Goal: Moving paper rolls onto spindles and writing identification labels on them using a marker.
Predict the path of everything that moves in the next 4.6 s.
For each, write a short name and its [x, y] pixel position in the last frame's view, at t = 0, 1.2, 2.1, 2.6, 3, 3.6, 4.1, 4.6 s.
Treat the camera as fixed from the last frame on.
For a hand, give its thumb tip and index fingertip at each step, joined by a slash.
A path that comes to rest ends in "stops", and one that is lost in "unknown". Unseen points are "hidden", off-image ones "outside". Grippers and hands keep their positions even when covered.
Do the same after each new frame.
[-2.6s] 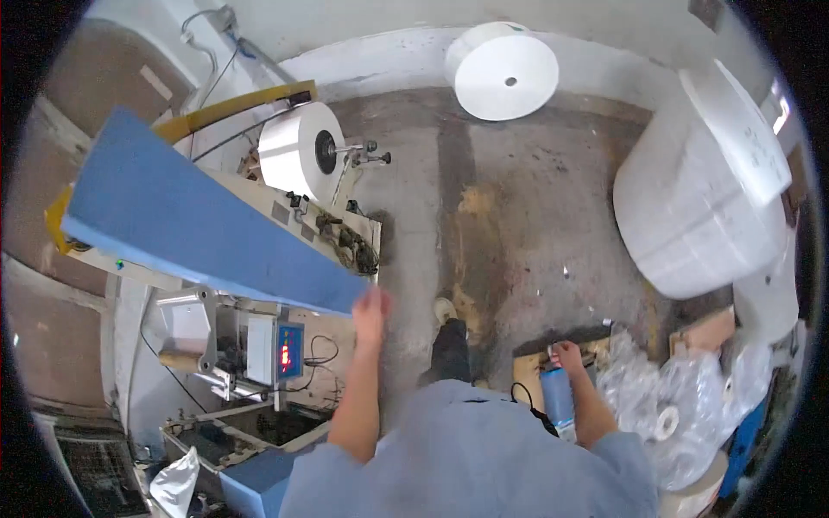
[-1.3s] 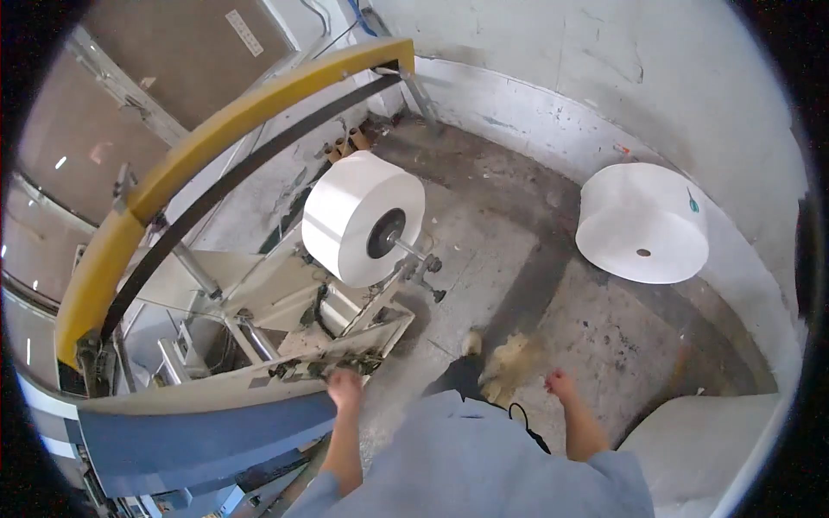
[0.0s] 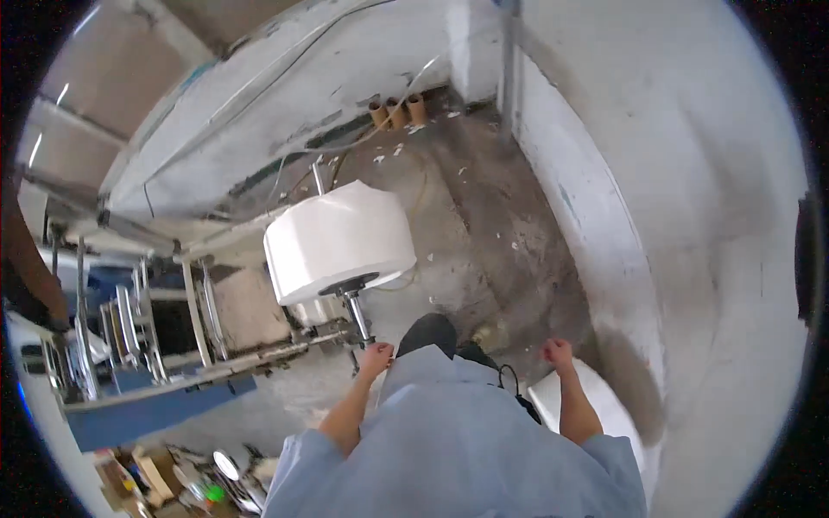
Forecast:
yellow air hose: hidden [414, 161] [414, 161] [414, 161] [414, 161] [414, 161] [393, 172] [306, 129]
left hand: [390, 346]/[390, 350] [439, 302]/[445, 307] [367, 336]/[373, 347] [378, 359]/[384, 366] [330, 338]/[336, 339] [325, 345]/[328, 366] [340, 345]/[343, 364] [360, 358]/[365, 370]
right hand: [547, 340]/[544, 349] [474, 156]/[477, 159] [395, 153]/[401, 152] [385, 164]/[390, 162] [396, 163]/[400, 163] [401, 198]/[400, 200] [381, 171]/[382, 171] [306, 119]/[308, 122]

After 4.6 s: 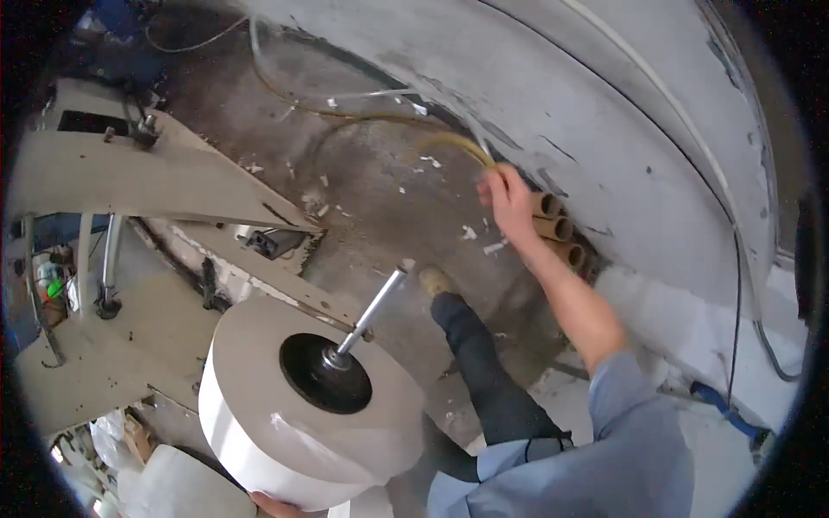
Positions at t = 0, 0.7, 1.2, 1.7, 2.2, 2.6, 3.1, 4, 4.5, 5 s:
large white paper roll: [308, 401] [308, 401] [308, 401] [308, 401] [308, 401] [302, 410] [299, 408] [302, 403] [315, 405] [314, 382]
steel spindle shaft: [370, 312] [370, 312] [370, 312] [370, 312] [370, 312] [370, 314] [388, 292] [362, 319] [395, 301] [385, 286]
black flange disc: [325, 373] [325, 373] [325, 373] [325, 373] [325, 373] hidden hidden hidden [359, 343] [356, 331]
yellow air hose: [466, 145] [542, 104] [441, 113] [372, 266] stops
left hand: [262, 496]/[257, 488] [246, 476]/[239, 469] [249, 488]/[242, 479] [264, 492]/[257, 485] [290, 495]/[277, 488] [319, 488]/[327, 468] [324, 484]/[331, 468] [329, 482]/[331, 470] [294, 484]/[303, 479] [266, 481]/[285, 478]
right hand: [493, 172]/[488, 175] outside [358, 17]/[371, 21] [367, 248]/[364, 236] [400, 345]/[400, 338] [351, 318]/[369, 336] [362, 312]/[367, 314] [376, 351]/[382, 334] [420, 276]/[417, 264] [415, 269]/[410, 255]

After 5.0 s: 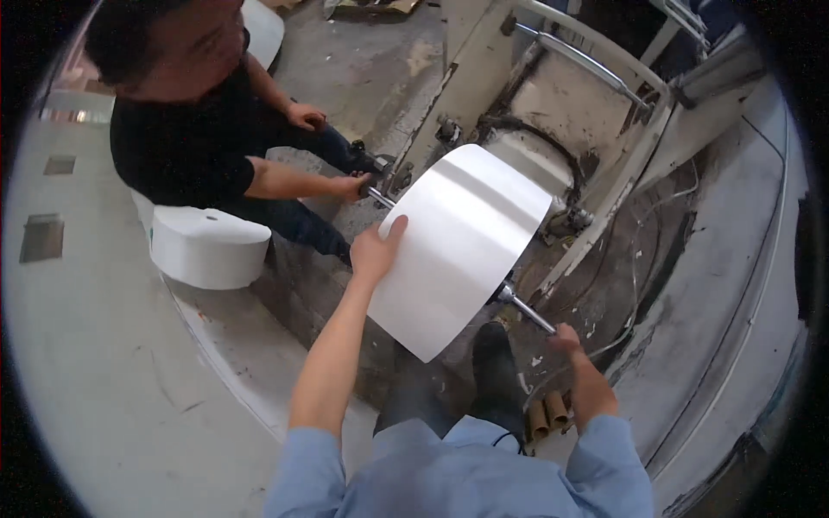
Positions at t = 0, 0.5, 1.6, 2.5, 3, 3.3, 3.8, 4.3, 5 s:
large white paper roll: [453, 249] [419, 269] [371, 304] [389, 317] [386, 332] [390, 334] [381, 322] [388, 326] [382, 320]
steel spindle shaft: [531, 313] [504, 334] [445, 355] [455, 379] [455, 379] [455, 379] [455, 379] [455, 379] [451, 373]
black flange disc: [500, 290] [466, 311] [408, 332] [417, 350] [417, 350] [417, 350] [417, 350] [417, 350] [410, 347]
metal hex key: hidden hidden hidden outside [565, 488] [527, 444] [439, 415] [461, 398] [475, 379]
left hand: [402, 220]/[383, 230] [336, 267]/[333, 273] [302, 325]/[301, 319] [476, 274]/[484, 263] [359, 386]/[342, 364] [399, 388]/[392, 376] [427, 358]/[415, 340] [421, 358]/[421, 341] [405, 369]/[393, 367]
right hand: [547, 338]/[553, 333] [521, 363]/[529, 359] [459, 381]/[467, 376] outside outside [521, 467]/[525, 463] [435, 425]/[436, 429] [458, 408]/[455, 414] [473, 382]/[473, 386]

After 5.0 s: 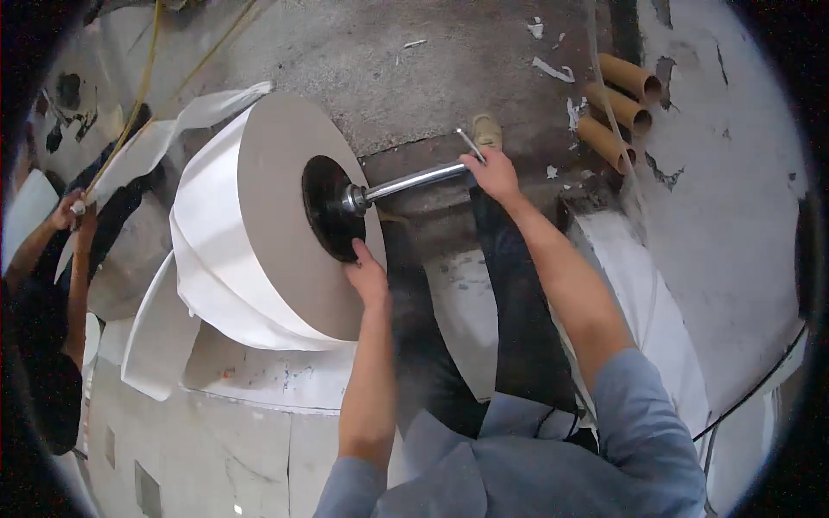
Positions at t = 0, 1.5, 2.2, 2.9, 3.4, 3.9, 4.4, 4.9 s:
large white paper roll: [276, 223] [265, 221] hidden hidden [264, 211] [261, 213] stops
metal hex key: [470, 145] [363, 169] [357, 164] [361, 165] [356, 170] [363, 174] [373, 174] [362, 177]
left hand: [362, 240]/[357, 248] [281, 269]/[236, 260] unknown
right hand: [470, 152]/[479, 156] [383, 165]/[382, 160] [375, 160]/[375, 158] [376, 163]/[376, 161] [360, 164]/[371, 162] [369, 173]/[378, 175] [398, 185]/[400, 182] [366, 190]/[362, 191]

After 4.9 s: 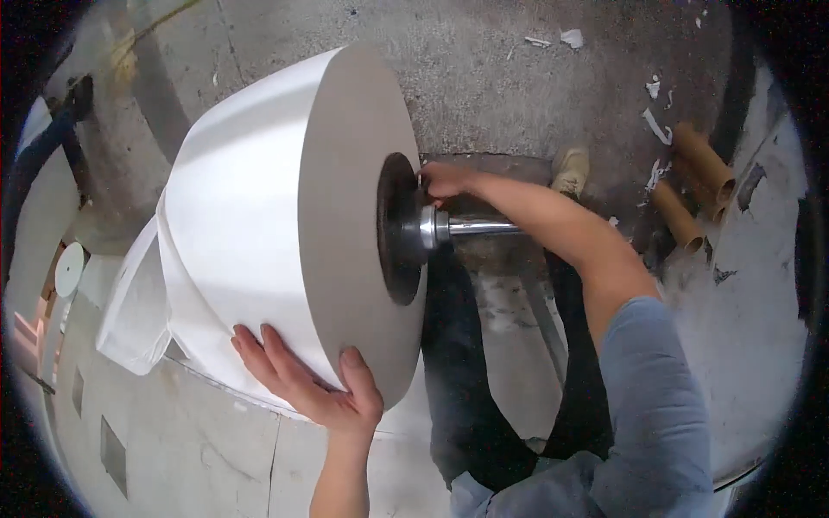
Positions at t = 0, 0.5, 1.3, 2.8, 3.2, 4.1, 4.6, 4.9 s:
large white paper roll: [293, 231] [288, 245] [289, 246] [336, 240] [336, 240] [309, 249] [267, 260] [260, 251]
black flange disc: [402, 229] [402, 229] [404, 227] [598, 223] [647, 147] [630, 127] stops
metal hex key: [422, 179] hidden hidden hidden hidden hidden [435, 112] [435, 113]
left hand: [339, 350]/[261, 329] [347, 350]/[268, 326] [342, 346]/[274, 330] [585, 273]/[576, 270] [632, 307]/[632, 290] [290, 367]/[239, 348] [303, 380]/[247, 355] [298, 389]/[236, 359]
right hand: [426, 198]/[418, 196] [423, 186]/[413, 173] [405, 150]/[401, 162] [597, 197]/[602, 197] [650, 177]/[656, 167] [573, 137]/[568, 130] [438, 139]/[435, 132] [436, 125]/[447, 123]

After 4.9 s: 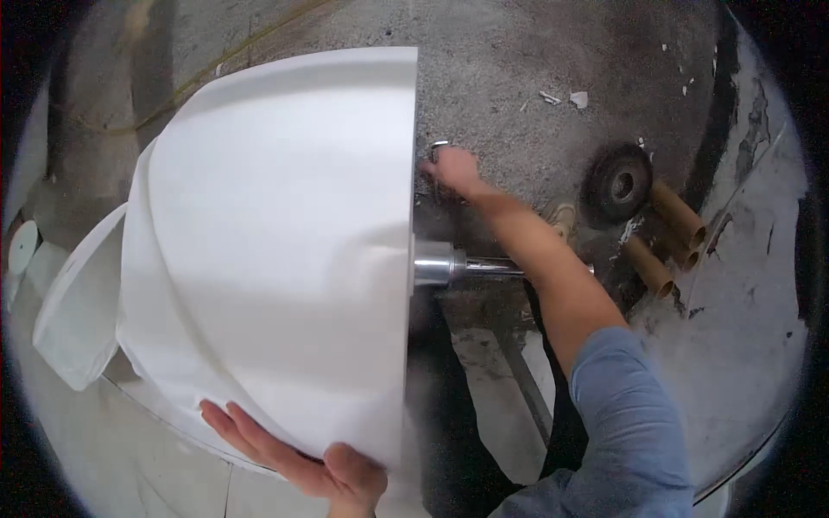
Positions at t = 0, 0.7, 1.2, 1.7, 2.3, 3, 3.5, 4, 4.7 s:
large white paper roll: [272, 259] [332, 262] [343, 262] [278, 296] [313, 287] [317, 297] [333, 292] [339, 295] [327, 296]
steel spindle shaft: [492, 268] [492, 268] [492, 268] [492, 268] [208, 260] [179, 285] [168, 304] stops
metal hex key: [438, 153] [661, 210] hidden hidden hidden hidden hidden hidden hidden
left hand: [333, 452]/[226, 407] [275, 396]/[212, 378] [268, 340]/[197, 339] [291, 377]/[211, 362] [344, 410]/[254, 380] [221, 380]/[175, 342] [256, 391]/[203, 366] [167, 302]/[168, 286] [170, 321]/[167, 297]
right hand: [436, 166]/[446, 166] [648, 222]/[653, 219] unknown

